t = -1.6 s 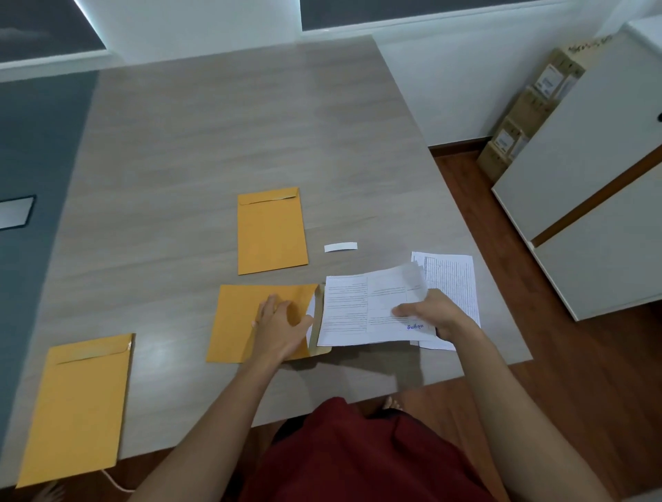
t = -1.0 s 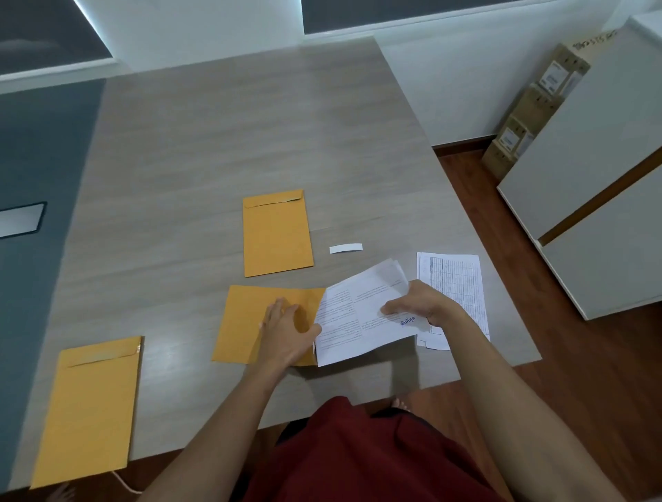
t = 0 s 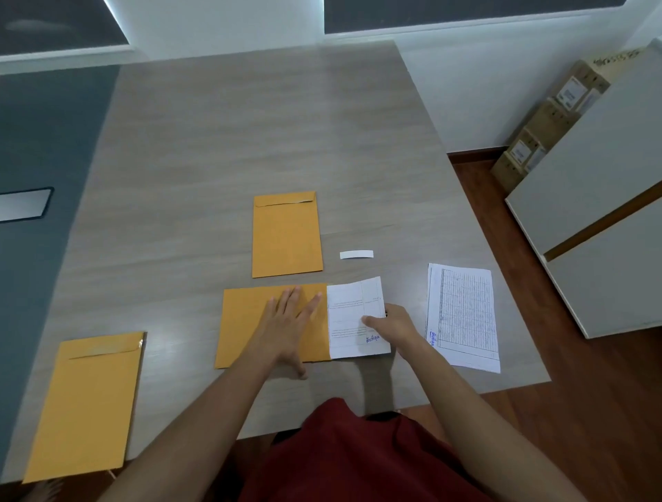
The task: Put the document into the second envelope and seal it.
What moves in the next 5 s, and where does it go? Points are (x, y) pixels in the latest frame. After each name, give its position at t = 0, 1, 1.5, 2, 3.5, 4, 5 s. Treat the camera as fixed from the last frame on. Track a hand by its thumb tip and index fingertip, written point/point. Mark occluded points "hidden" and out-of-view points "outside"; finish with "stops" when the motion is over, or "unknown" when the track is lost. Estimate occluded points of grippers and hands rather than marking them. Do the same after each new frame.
yellow envelope: (272, 326) (288, 329) (294, 332) (292, 332) (291, 330) (286, 326) (289, 345)
white backing strip: hidden hidden hidden (353, 317) (347, 303) (352, 239) (355, 240)
left hand: (307, 375)/(316, 290) (334, 366)/(329, 281) (336, 363)/(333, 281) (337, 354)/(335, 293) (338, 352)/(334, 291) (334, 348)/(326, 287) (299, 322)/(318, 293)
right hand: (364, 319)/(365, 311) (343, 323)/(339, 323) (339, 323)/(335, 324) (352, 317)/(349, 291) (359, 285)/(359, 289) (373, 237)/(373, 232) (322, 329)/(331, 312)

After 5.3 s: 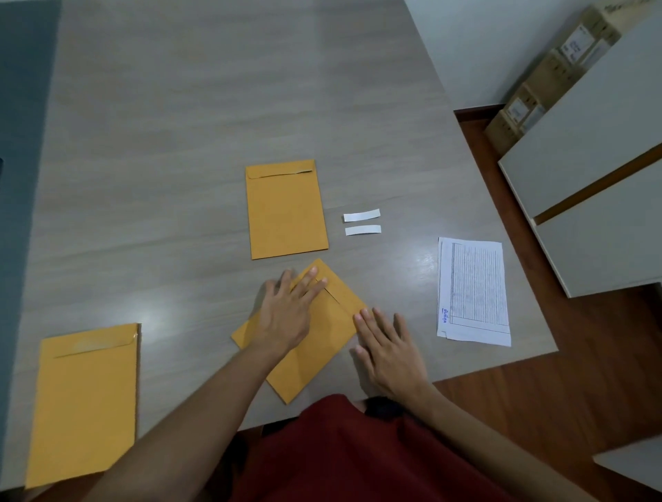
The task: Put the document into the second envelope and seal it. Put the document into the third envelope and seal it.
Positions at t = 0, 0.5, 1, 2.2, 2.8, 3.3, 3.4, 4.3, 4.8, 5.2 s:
yellow envelope: (301, 330) (301, 331) (302, 332) (287, 204) (284, 207) stops
yellow envelope: (85, 402) (85, 402) (85, 402) (85, 402) (85, 402) (85, 402) (95, 400) (104, 389) (211, 358) (290, 329)
left hand: (305, 306)/(323, 275) (332, 318)/(337, 286) (318, 295)/(304, 265) (264, 198)/(242, 182) (252, 219)/(238, 209) (134, 323)/(98, 323) (104, 349)/(61, 360) (64, 399)/(19, 414) (180, 315)/(183, 318) (283, 292)/(279, 284)
right hand: (357, 346)/(361, 318) (360, 349)/(363, 321) (359, 351)/(363, 322) (312, 206)/(321, 200) (300, 220)/(319, 203) (210, 312)/(217, 284) (198, 337)/(205, 298) (200, 361)/(202, 300) (242, 341)/(254, 297) (331, 331)/(345, 297)

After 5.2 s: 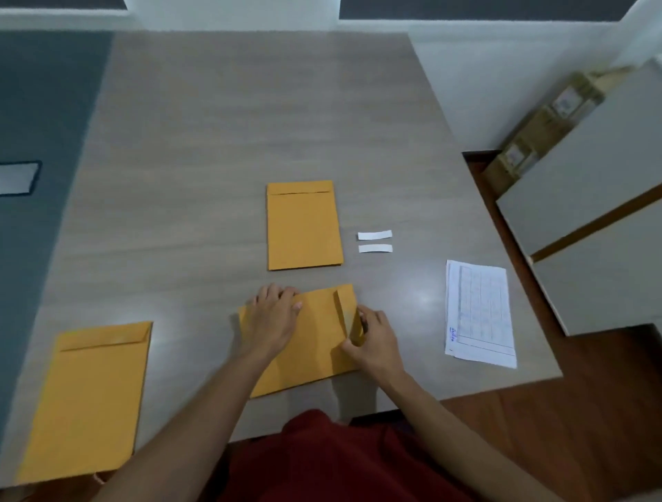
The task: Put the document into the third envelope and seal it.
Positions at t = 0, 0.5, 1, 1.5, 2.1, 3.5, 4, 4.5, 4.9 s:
yellow envelope: (302, 338) (325, 342) (329, 332) (332, 338) stops
white document with printed table: (480, 313) (480, 313) (480, 313) (476, 310) (475, 320) (444, 277) (376, 264) (364, 304) (396, 296)
left hand: (299, 300)/(295, 293) (349, 336)/(327, 290) (353, 328)/(335, 288) (462, 317)/(449, 295) (469, 314)/(465, 286) (447, 273)/(408, 246) (367, 271)/(354, 256) (334, 320)/(329, 310) (352, 312)/(330, 293)
right hand: (344, 341)/(357, 309) (386, 335)/(387, 334) (401, 325)/(402, 315) (488, 332)/(516, 320) (486, 341)/(507, 328) (477, 296)/(475, 286) (418, 285)/(413, 273) (400, 307)/(401, 302) (424, 302)/(425, 293)

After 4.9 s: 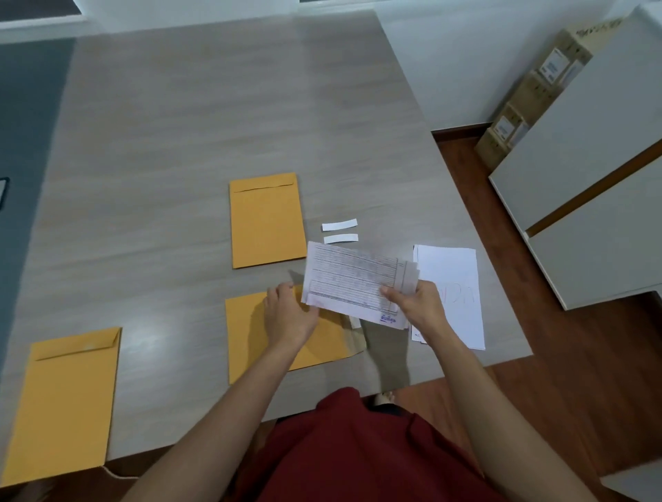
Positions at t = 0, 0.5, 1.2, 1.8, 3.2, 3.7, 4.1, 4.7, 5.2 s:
white document with printed table: (359, 285) (407, 299) (362, 317) (358, 319) (350, 319) stops
left hand: (314, 304)/(293, 287) (349, 312)/(302, 292) (348, 329)/(307, 292) (322, 366)/(325, 278) (327, 372)/(331, 284) (324, 377)/(329, 286) (328, 368)/(335, 281) stops
right hand: (381, 289)/(384, 281) (428, 303)/(431, 293) (353, 318)/(357, 308) (361, 315)/(360, 308) (353, 318)/(352, 321) (353, 321)/(350, 324) (356, 320)/(353, 321) (352, 324)/(354, 320) (351, 322)/(354, 322)

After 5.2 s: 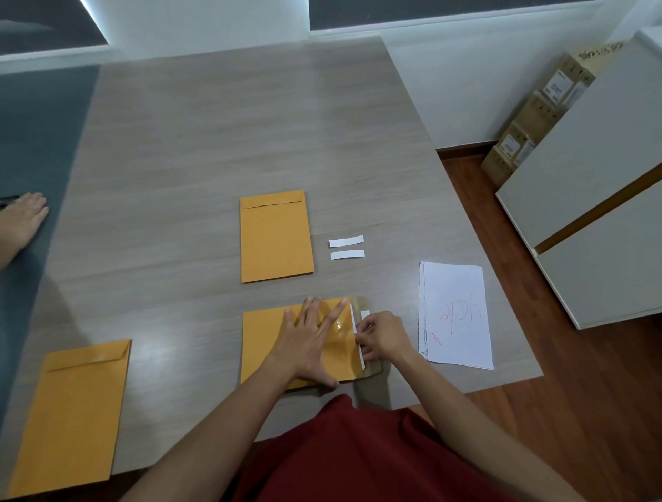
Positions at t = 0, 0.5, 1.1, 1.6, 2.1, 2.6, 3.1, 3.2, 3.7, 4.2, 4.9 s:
white backing strip: (365, 316) (365, 316) (365, 316) (365, 316) (365, 316) (362, 329) stops
left hand: (338, 384)/(342, 298) (348, 357)/(316, 291) (302, 328)/(261, 314) (287, 337)/(248, 322) (342, 345)/(335, 299) (345, 351)/(342, 297) stops
right hand: (357, 338)/(360, 338) (353, 337)/(357, 341) (351, 340)/(351, 339) (348, 339)/(346, 339) (364, 328)/(365, 306) (363, 322)/(365, 311) (363, 317)/(365, 312) (363, 317)/(364, 312) (361, 317)/(359, 309) stops

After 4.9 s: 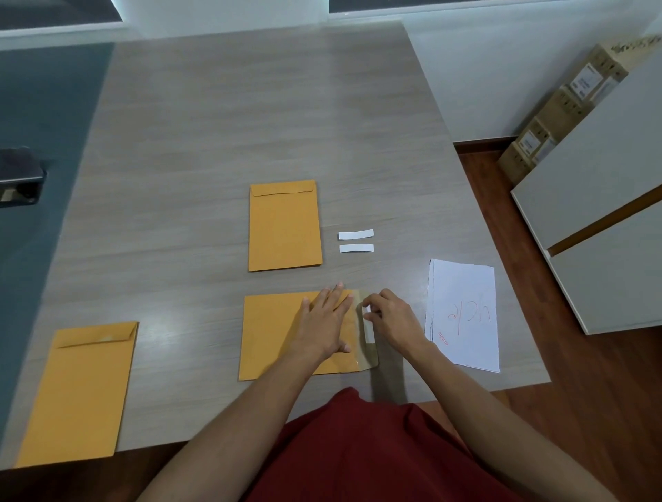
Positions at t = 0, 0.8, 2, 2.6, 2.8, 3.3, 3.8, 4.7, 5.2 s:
yellow envelope: (304, 333) (305, 334) (305, 334) (289, 328) (290, 324) (291, 325) (314, 343) stops
white backing strip: (368, 325) (369, 325) (368, 324) (358, 266) (355, 230) (352, 223) stops
left hand: (350, 345)/(349, 291) (350, 346)/(349, 292) (349, 345)/(349, 291) (336, 329)/(323, 278) (337, 328)/(322, 278) (339, 326)/(322, 277) (336, 295)/(321, 260) (333, 338)/(341, 306) (320, 318)/(303, 283)
right hand: (366, 312)/(364, 305) (371, 316)/(370, 307) (374, 302)/(371, 306) (377, 262)/(374, 256) (373, 232)/(373, 228) (373, 252)/(375, 249) (354, 326)/(359, 309) (372, 352)/(372, 331) (370, 354)/(373, 335)

